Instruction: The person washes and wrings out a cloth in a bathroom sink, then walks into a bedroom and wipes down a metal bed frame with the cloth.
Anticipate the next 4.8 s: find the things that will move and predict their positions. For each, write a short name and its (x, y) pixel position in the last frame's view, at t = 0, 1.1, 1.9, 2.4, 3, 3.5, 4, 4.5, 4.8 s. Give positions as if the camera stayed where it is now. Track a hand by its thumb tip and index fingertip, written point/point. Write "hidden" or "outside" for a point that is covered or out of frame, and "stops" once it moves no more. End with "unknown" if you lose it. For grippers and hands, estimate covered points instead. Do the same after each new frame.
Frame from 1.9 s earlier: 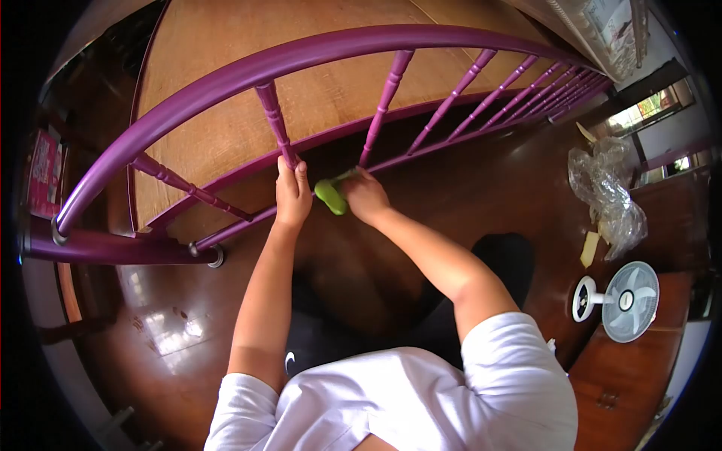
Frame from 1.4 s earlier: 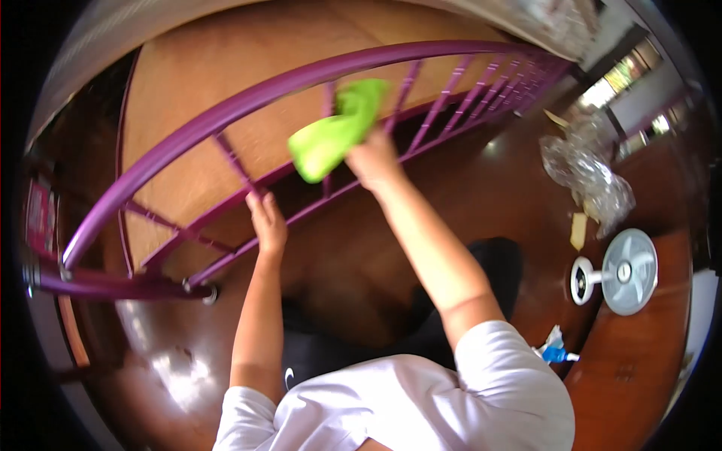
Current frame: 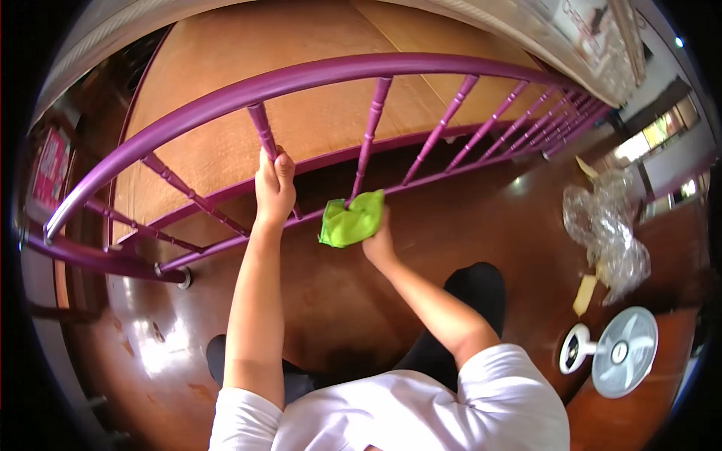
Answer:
green cloth: (351, 220) (359, 205) (438, 106) (425, 175) (512, 122) (454, 163) (464, 169) (538, 92) (495, 141)
left hand: (284, 155)/(285, 156) (280, 152)/(282, 160) (282, 157)/(269, 158) (438, 137)/(438, 138) (442, 135)/(435, 140) (442, 135)/(434, 141) (442, 136)/(431, 140) (438, 135)/(432, 139) (500, 140)/(489, 131)
right hand: (360, 217)/(362, 203) (369, 198)/(369, 190) (440, 110)/(441, 98) (432, 185)/(430, 174) (508, 123)/(509, 115) (454, 162)/(453, 152) (473, 172)/(468, 162) (542, 94)/(549, 88) (495, 142)/(497, 136)

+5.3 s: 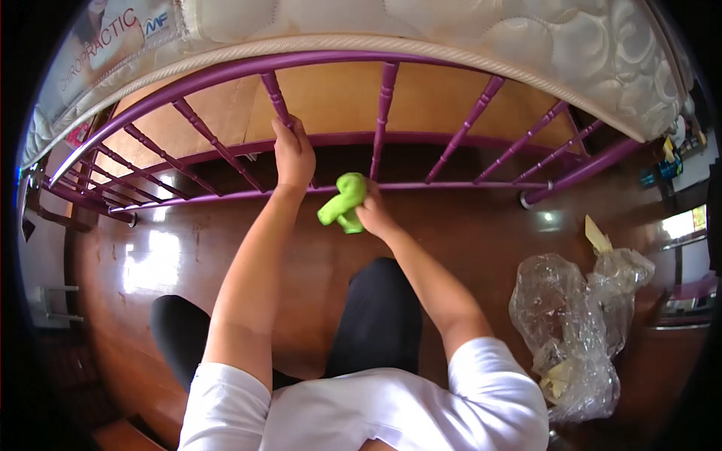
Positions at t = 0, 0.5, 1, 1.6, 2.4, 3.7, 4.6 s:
green cloth: (344, 203) (367, 81) (368, 178) (399, 184) (436, 163) (503, 146) (481, 194)
left hand: (297, 123)/(293, 122) (297, 124)/(290, 120) (297, 124)/(293, 123) (300, 126)/(297, 127) (390, 110)/(380, 106) (438, 127)/(401, 111) (467, 137)/(458, 124)
right hand: (357, 200)/(353, 183) (373, 82)/(379, 70) (370, 181)/(370, 169) (411, 185)/(412, 176) (431, 168)/(429, 158) (503, 147)/(502, 142) (478, 195)/(470, 188)

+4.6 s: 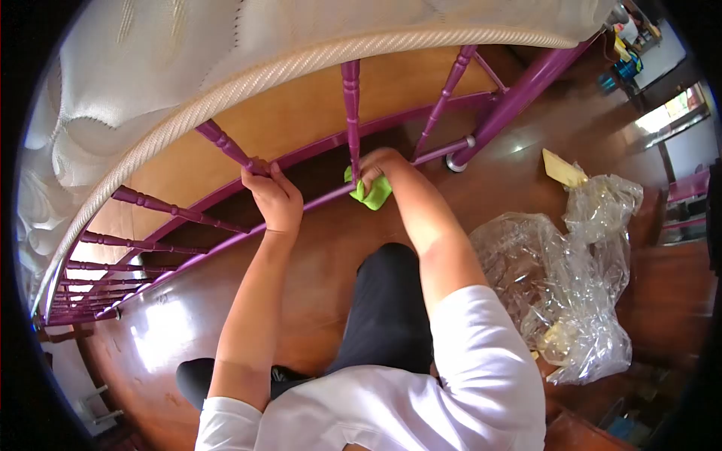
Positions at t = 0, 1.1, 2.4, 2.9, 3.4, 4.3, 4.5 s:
green cloth: (371, 191) (426, 104) (447, 147) (563, 103) (497, 128) (424, 183) (340, 229)
left hand: (275, 165)/(253, 158) (364, 120)/(355, 111) (368, 120)/(351, 113) (368, 122)/(346, 112) (370, 120)/(344, 111) (357, 157)/(345, 138) (274, 234)/(306, 223)
right hand: (366, 195)/(358, 187) (424, 103)/(430, 93) (443, 155)/(445, 143) (594, 123)/(573, 95) (518, 126)/(509, 116) (454, 185)/(440, 169) (392, 214)/(353, 202)

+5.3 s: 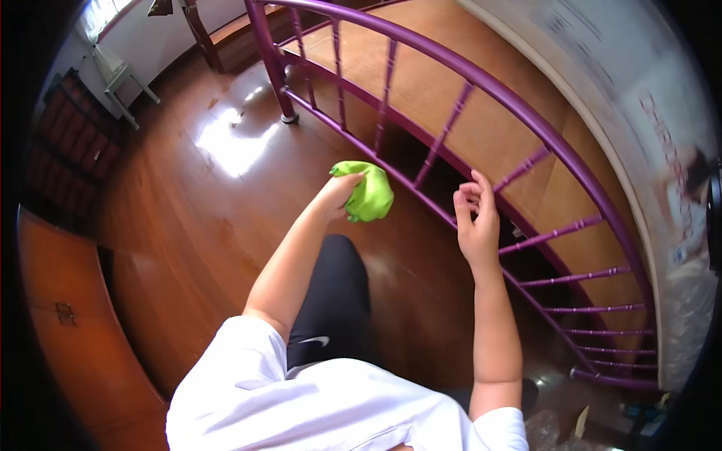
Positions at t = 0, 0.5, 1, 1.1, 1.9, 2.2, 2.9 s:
green cloth: (365, 191) (284, 100) (269, 95) (278, 83) (273, 46) (278, 67) (251, 47)
left hand: (364, 173)/(370, 175) (283, 88)/(289, 96) (259, 49)/(258, 57) (251, 32)/(245, 33) (266, 19)/(262, 17) (264, 19)/(260, 17) (247, 46)/(258, 50)
right hand: (455, 197)/(473, 173) (310, 85)/(315, 66) (279, 77)/(280, 78) (286, 73)/(287, 74) (269, 52)/(274, 45) (275, 74)/(280, 68) (250, 24)/(258, 15)

